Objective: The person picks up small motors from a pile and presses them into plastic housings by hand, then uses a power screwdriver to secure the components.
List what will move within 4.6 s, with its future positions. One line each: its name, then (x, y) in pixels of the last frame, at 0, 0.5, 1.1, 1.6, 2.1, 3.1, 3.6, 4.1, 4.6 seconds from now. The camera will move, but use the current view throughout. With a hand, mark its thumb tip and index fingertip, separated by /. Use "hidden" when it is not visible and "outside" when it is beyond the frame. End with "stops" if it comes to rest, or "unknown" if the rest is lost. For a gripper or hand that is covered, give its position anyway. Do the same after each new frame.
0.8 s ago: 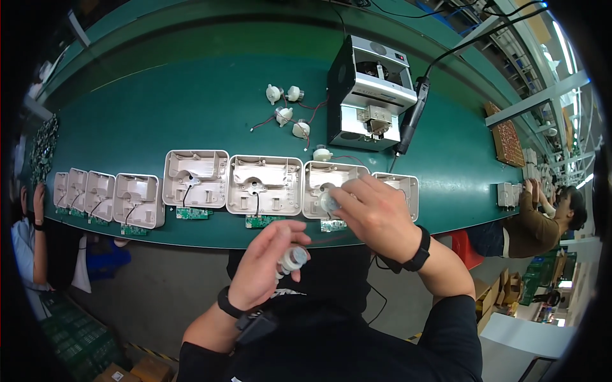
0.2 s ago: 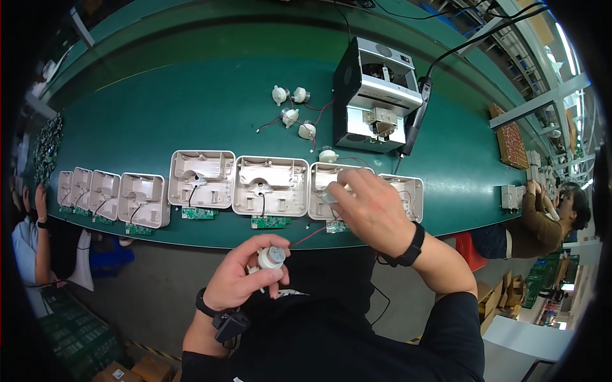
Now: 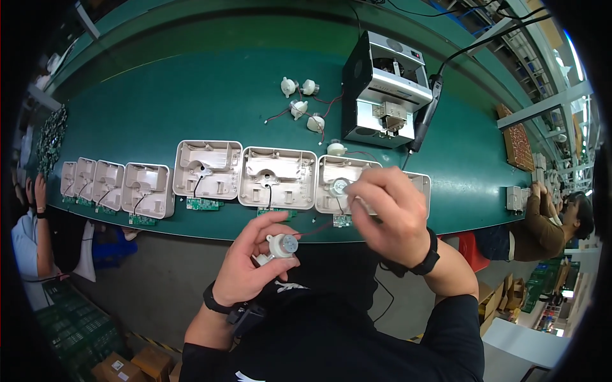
small white motor with wires: (283, 245) (272, 238) (276, 181) (275, 183) (275, 184) (266, 176) stops
small white motor with wires: (264, 260) (255, 260) hidden hidden hidden (230, 251) (260, 266) (198, 177) (195, 166)
left hand: (290, 262)/(284, 219) (281, 251)/(258, 215) (277, 236)/(275, 206) (273, 219)/(259, 198) (277, 240)/(252, 198) (235, 262)/(234, 219) (264, 275)/(273, 244) (205, 184)/(198, 168) (200, 179)/(199, 150)
right hand: (348, 212)/(345, 193) (285, 248)/(283, 220) (283, 185)/(283, 166) (259, 185)/(261, 177) (292, 187)/(288, 181) (263, 240)/(268, 243) (269, 238)/(272, 244) (294, 286)/(283, 268) (459, 151)/(459, 143)

